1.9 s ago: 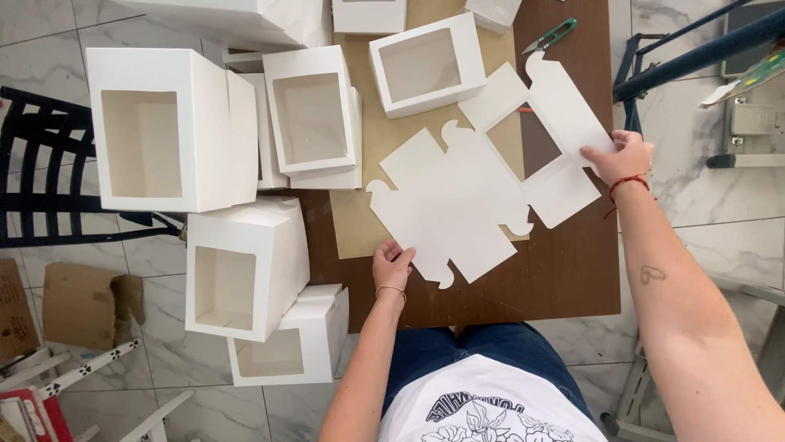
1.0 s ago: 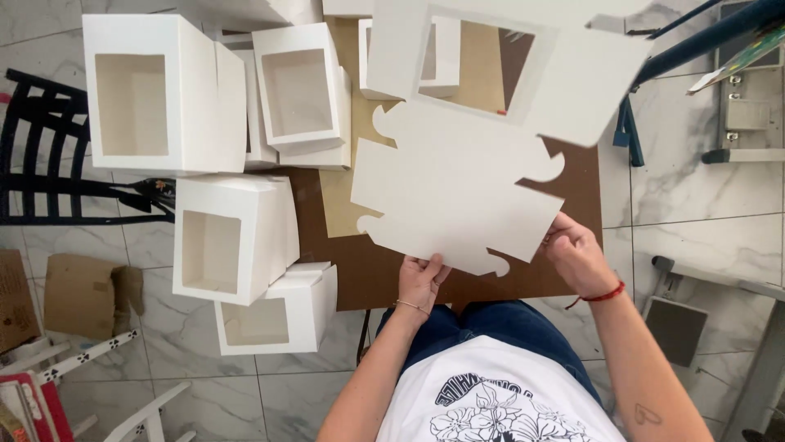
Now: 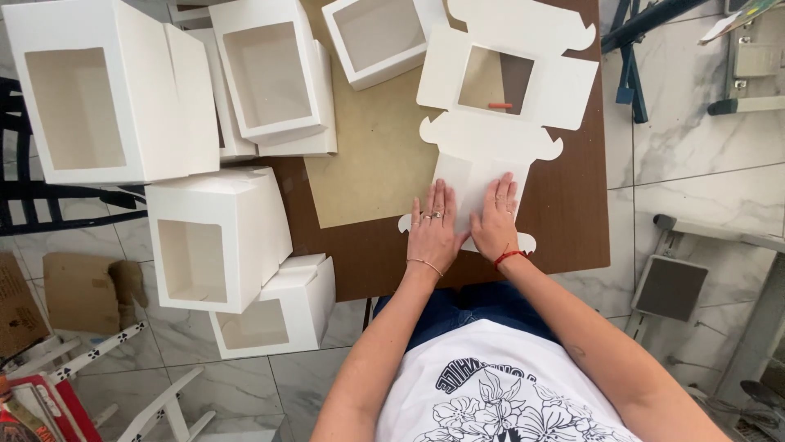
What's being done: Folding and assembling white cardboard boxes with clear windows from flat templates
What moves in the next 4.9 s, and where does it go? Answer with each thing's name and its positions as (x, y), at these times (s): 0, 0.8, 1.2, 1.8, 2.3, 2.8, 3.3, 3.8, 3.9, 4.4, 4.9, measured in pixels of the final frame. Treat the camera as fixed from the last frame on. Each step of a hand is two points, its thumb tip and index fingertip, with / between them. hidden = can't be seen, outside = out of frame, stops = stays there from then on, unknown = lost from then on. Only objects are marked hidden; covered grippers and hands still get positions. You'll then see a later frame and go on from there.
white cardboard window box folded from a flat template: (493, 129) (491, 135) (495, 132) (495, 131) (497, 127) (467, 172) (468, 175) (470, 186) (470, 187) (467, 195) (493, 191)
left hand: (471, 230)/(450, 189) (416, 228)/(398, 220) (434, 225)/(439, 212) (427, 229)/(435, 208) (432, 232)/(457, 228) (443, 244)/(449, 225) (427, 191)/(395, 175) (445, 215)/(435, 188) (457, 217)/(441, 179) (405, 184)/(371, 165) (421, 183)/(395, 158)
right hand: (474, 219)/(494, 182) (514, 249)/(527, 238) (495, 251)/(507, 228) (455, 272)/(471, 237) (478, 265)/(480, 225) (502, 246)/(509, 229) (514, 187)/(539, 173) (516, 208)/(516, 192) (505, 218)/(517, 186) (524, 158)/(550, 138) (549, 152)/(570, 146)

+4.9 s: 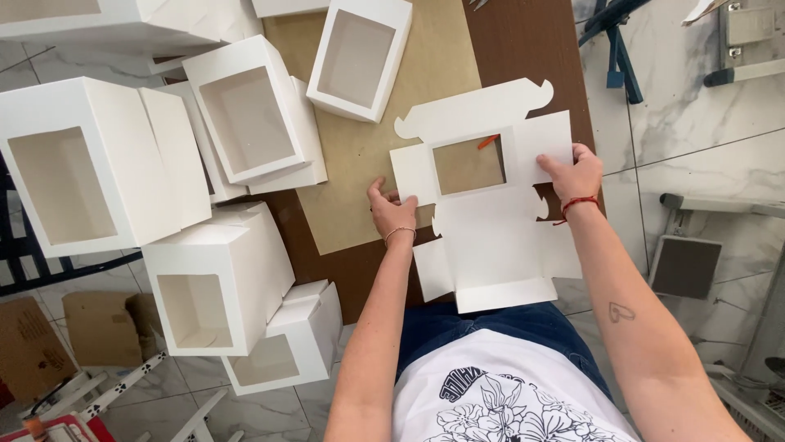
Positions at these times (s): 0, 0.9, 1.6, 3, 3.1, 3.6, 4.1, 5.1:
white cardboard window box folded from a flat template: (483, 203) (477, 196) (482, 202) (473, 211) (471, 215) (455, 217) (452, 209) (450, 196)
left hand: (412, 202)/(382, 179) (429, 145)/(380, 127) (433, 137)/(432, 116) (478, 239)/(486, 238) (509, 253)/(509, 252) (550, 260)/(543, 262) (510, 252)/(512, 246) (376, 285)/(416, 245)
right hand: (535, 157)/(556, 149) (501, 110)/(534, 80) (493, 107)/(493, 110) (558, 266)/(566, 276) (548, 282)/(548, 294) (532, 310)/(545, 307) (533, 298)/(536, 293) (445, 295)/(454, 292)

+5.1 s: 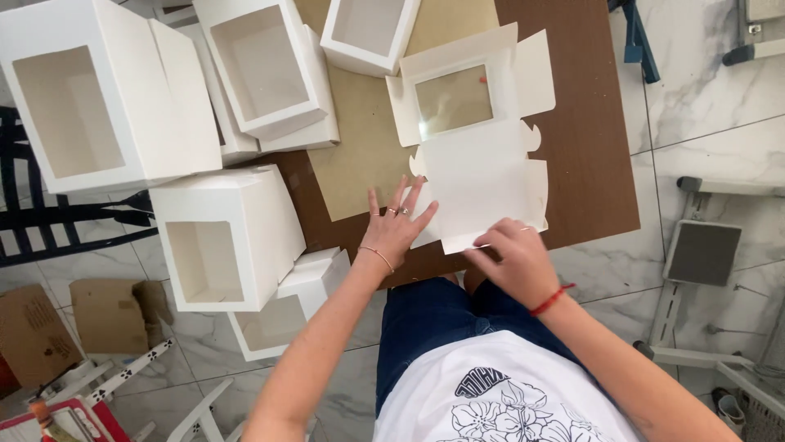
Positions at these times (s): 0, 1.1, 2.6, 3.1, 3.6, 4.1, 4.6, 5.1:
white cardboard window box folded from a flat template: (472, 147) (470, 135) (453, 209) (458, 216) (468, 231) (487, 246) (476, 219) (459, 217)
left hand: (391, 248)/(434, 205) (465, 225)/(463, 220) (497, 229)/(500, 223) (499, 225)/(502, 227) (497, 219)/(496, 225) (514, 220)/(504, 220) (472, 245)/(463, 242) (405, 243)/(403, 232)
right hand: (468, 248)/(477, 245) (463, 234)/(476, 241) (501, 212)/(514, 200) (512, 218)/(516, 208) (510, 239)/(511, 211) (508, 252)/(535, 226) (504, 236)/(530, 220) (451, 257)/(438, 254)

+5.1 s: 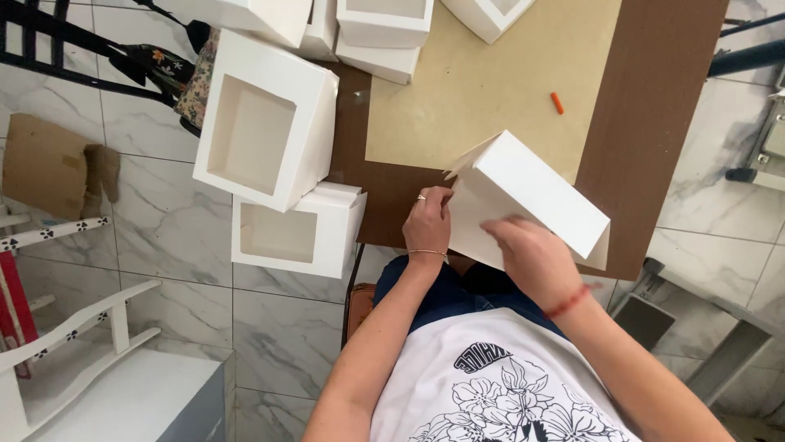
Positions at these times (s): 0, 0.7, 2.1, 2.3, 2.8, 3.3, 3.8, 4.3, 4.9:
white cardboard window box folded from a flat template: (509, 203) (520, 203) (520, 207) (520, 208) (515, 217) (520, 219) (511, 214) (531, 217) (518, 223)
left hand: (443, 208)/(449, 196) (442, 194)/(450, 192) (443, 209)/(444, 212) (444, 210)/(445, 212) (449, 205)/(450, 209) (447, 197)/(439, 197) (473, 182)/(423, 148) (497, 174)/(499, 182) (505, 188)/(504, 198)
right hand: (497, 236)/(483, 228) (493, 163)/(483, 162) (502, 156)/(496, 162) (498, 154)/(487, 153) (486, 181)/(475, 182) (482, 184)/(461, 176) (515, 195)/(505, 161) (568, 120)/(562, 121) (542, 176)/(534, 182)

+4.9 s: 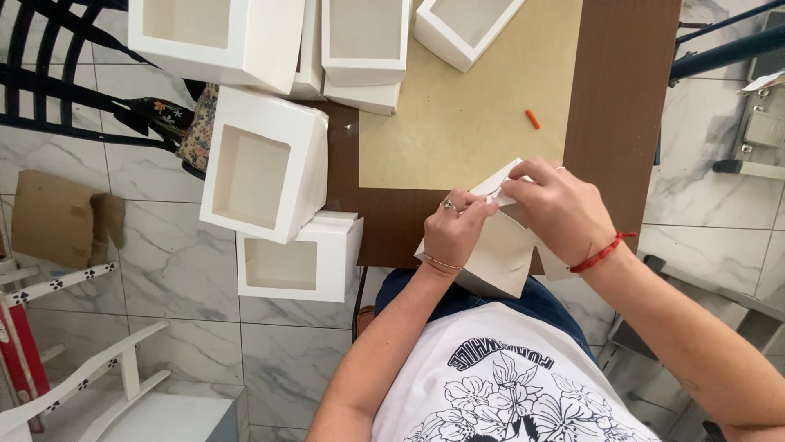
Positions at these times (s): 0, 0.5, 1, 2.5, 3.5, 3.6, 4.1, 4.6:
white cardboard window box folded from a flat template: (503, 233) (515, 222) (507, 212) (492, 228) (514, 222) (511, 221) (504, 222) (511, 215)
left hand: (488, 202)/(488, 211) (471, 183)/(472, 187) (584, 247)/(575, 224) (541, 210)/(543, 204) (450, 223)/(488, 164) (450, 218)/(487, 172) (460, 247)/(489, 246) (470, 276)/(495, 242)
right hand: (518, 188)/(511, 194) (553, 236)/(568, 171) (594, 198)/(580, 200) (548, 216)/(544, 187) (591, 237)/(558, 182) (582, 238)/(566, 185) (562, 252)/(530, 251) (545, 261)/(546, 241)

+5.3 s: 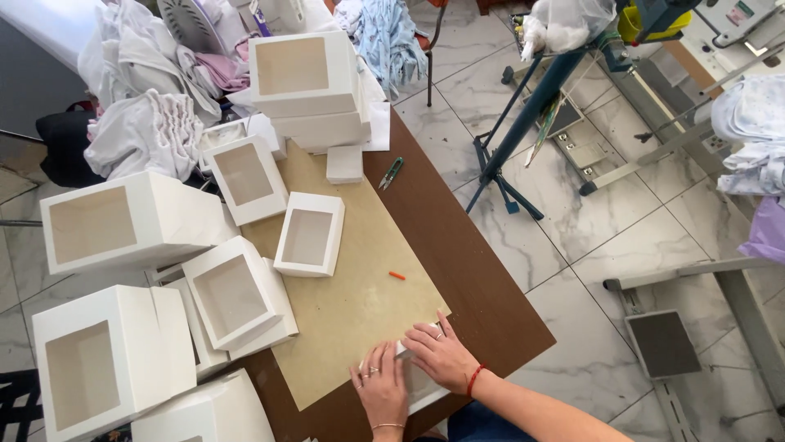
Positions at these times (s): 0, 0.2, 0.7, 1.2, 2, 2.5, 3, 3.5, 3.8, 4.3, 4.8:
white cardboard window box folded from a flat template: (417, 374) (414, 377) (423, 380) (410, 376) (283, 225) (326, 205) (387, 178) (343, 221) stops
assembled white window box: (309, 235) (309, 235) (309, 235) (309, 235) (309, 235) (376, 238) (386, 211) stops
left hand: (400, 360)/(393, 345) (389, 352)/(387, 347) (384, 357)/(383, 357) (368, 398)/(357, 390) (307, 270)/(282, 275) (320, 232)/(307, 241) (368, 208)/(357, 221) outside outside outside outside
right hand: (411, 360)/(404, 341) (405, 341)/(406, 338) (419, 340)/(417, 345) (444, 340)/(453, 349) (308, 207)/(315, 185) (374, 201)/(377, 193) (438, 183)/(446, 179) (297, 398)/(292, 388) (192, 383)/(201, 385) (224, 378)/(241, 370) (313, 439)/(335, 404)

